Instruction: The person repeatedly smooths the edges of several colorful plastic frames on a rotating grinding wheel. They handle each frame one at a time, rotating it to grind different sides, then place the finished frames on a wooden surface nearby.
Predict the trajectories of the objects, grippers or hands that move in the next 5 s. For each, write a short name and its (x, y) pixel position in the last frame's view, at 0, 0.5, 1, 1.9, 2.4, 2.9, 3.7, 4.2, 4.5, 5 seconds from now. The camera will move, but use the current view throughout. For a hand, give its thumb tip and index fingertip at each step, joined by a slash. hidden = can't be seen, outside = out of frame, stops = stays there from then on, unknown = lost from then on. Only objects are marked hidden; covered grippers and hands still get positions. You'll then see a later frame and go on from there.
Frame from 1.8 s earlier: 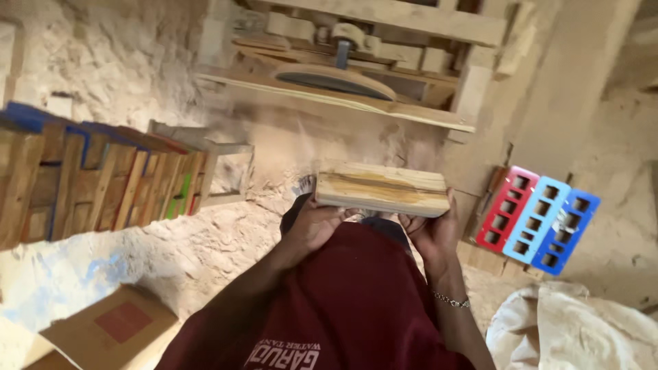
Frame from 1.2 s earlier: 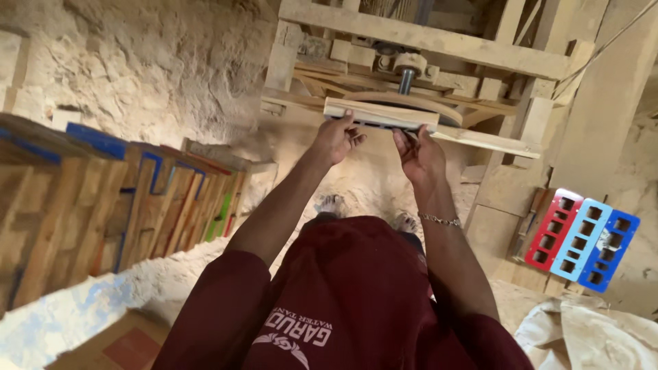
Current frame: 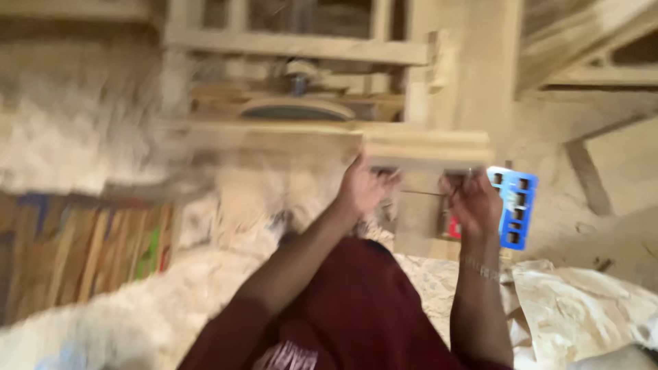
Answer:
blue-faced wooden frame with cutouts: (425, 150) (525, 201) (508, 189) hidden hidden (514, 169) stops
red-faced wooden frame with cutouts: hidden hidden hidden hidden outside (191, 193) (258, 127) (264, 128) (319, 129) (387, 128)
left hand: (371, 144)/(385, 146) (376, 201)/(372, 198) (285, 262)/(275, 258) unknown
right hand: (489, 161)/(470, 147) (494, 222)/(504, 214) (453, 183)/(470, 182) (373, 196)/(390, 188) (296, 204)/(301, 190) (238, 218)/(232, 206) (301, 127)/(294, 143) (303, 123)/(300, 139) (363, 123)/(354, 136) (430, 126)/(419, 137)

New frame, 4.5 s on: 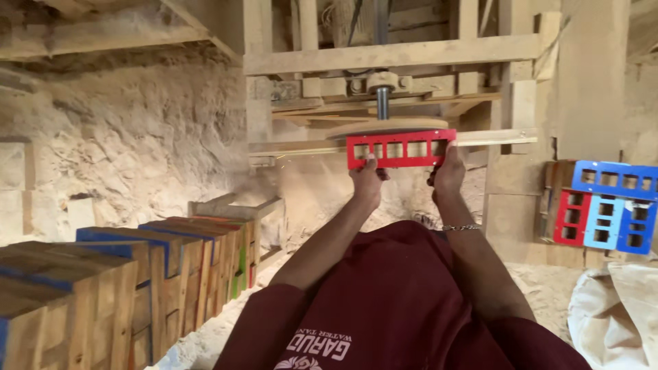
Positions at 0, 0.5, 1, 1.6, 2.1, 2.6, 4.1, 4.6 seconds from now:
red-faced wooden frame with cutouts: (401, 149) (482, 147) (412, 209) (360, 182) (438, 183) (410, 191) (459, 140) (446, 211)
left hand: (372, 153)/(373, 157) (443, 162)/(449, 167) (396, 189)/(399, 183) (351, 163)/(356, 168) (429, 161)/(432, 169) (382, 189)/(383, 180) (423, 148)/(424, 144) (438, 199)/(433, 187)
right hand: (455, 143)/(443, 156) (544, 148)/(526, 158) (424, 179)/(426, 181) (369, 155)/(364, 178) (454, 155)/(440, 170) (431, 191)/(436, 171) (532, 141)/(508, 154) (474, 180)/(467, 183)

